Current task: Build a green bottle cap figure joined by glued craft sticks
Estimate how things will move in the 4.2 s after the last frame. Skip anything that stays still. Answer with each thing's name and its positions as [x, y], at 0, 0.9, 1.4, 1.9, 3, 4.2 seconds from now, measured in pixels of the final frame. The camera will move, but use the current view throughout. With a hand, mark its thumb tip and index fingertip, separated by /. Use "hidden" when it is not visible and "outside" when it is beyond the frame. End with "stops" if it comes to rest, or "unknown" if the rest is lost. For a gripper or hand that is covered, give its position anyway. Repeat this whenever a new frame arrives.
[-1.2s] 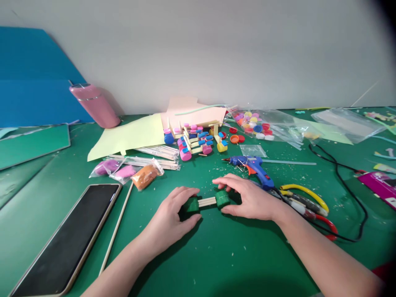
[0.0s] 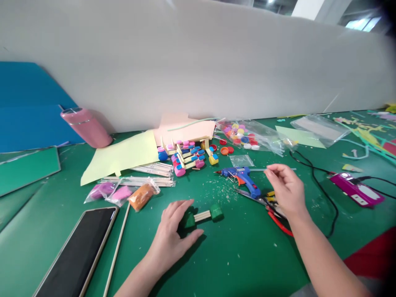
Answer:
blue hot glue gun: [242, 176] [242, 174] [249, 169] [242, 186] [241, 201] [241, 201]
craft sticks with green cap: [197, 218] [204, 215] [204, 215] [205, 215] [200, 213] [201, 212]
left hand: [198, 227]/[195, 202] [206, 222]/[208, 208] [203, 217]/[205, 211] [204, 216]/[207, 215] [200, 215]/[202, 214] [200, 214]/[203, 214]
right hand: [267, 172]/[267, 171] [248, 185]/[247, 182] [259, 185]/[254, 184] [254, 208]/[255, 210] [254, 222]/[250, 224] [252, 220]/[248, 225]

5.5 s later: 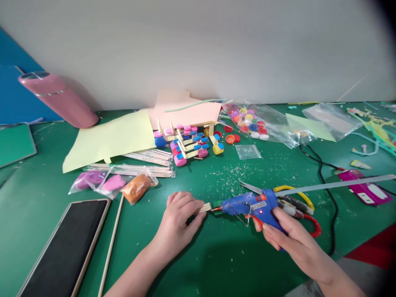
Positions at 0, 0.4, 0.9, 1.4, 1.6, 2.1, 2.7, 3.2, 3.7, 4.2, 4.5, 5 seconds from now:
blue hot glue gun: [258, 206] [269, 186] [262, 161] [264, 155] stops
left hand: [204, 211]/[207, 210] [204, 212]/[207, 211] [204, 212]/[207, 211] [205, 212]/[207, 212] [205, 212]/[207, 211] [205, 212]/[208, 211] [207, 215]/[210, 213] [207, 214]/[209, 213] [207, 214]/[210, 213] [207, 215]/[210, 214] [207, 217]/[210, 206] [211, 226]/[207, 197]
right hand: [264, 223]/[258, 226] [272, 204]/[264, 201] [267, 170]/[267, 168] [269, 163]/[269, 163] [268, 161]/[268, 160] [234, 216]/[229, 190] [224, 213]/[217, 201] [225, 214]/[217, 203] [224, 216]/[216, 203] [223, 217]/[215, 204] [223, 217]/[216, 203] [225, 221]/[218, 199]

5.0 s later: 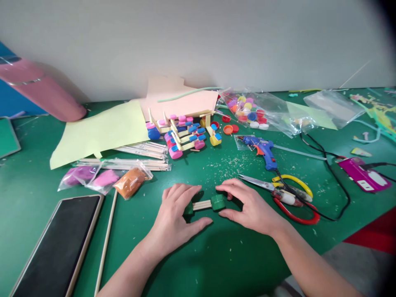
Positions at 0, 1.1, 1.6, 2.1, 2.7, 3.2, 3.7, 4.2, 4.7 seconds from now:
left hand: [209, 219]/[203, 190] [187, 217]/[189, 199] [188, 217]/[193, 203] stops

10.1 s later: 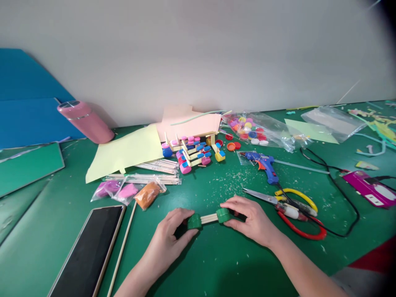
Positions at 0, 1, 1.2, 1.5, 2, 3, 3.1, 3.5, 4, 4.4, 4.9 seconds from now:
craft sticks with green cap: [202, 220] [202, 220] [202, 220] [202, 220] [202, 220] [203, 221] [203, 221] [204, 221] [210, 219] [212, 219] [214, 217]
left hand: [194, 228]/[195, 214] [194, 228]/[195, 216] [194, 228]/[196, 215] [194, 228]/[195, 216] [195, 229]/[196, 215] [195, 229]/[197, 214] [196, 230]/[197, 211] [206, 233]/[206, 209] [214, 224]/[215, 216] [212, 222]/[214, 216] [213, 220]/[216, 220]
right hand: [226, 222]/[219, 209] [225, 222]/[218, 209] [225, 222]/[219, 209] [225, 223]/[218, 209] [225, 223]/[219, 209] [225, 224]/[218, 206] [226, 224]/[219, 204] [229, 233]/[219, 200] [226, 228]/[216, 208] [225, 225]/[218, 210] [224, 224]/[217, 211]

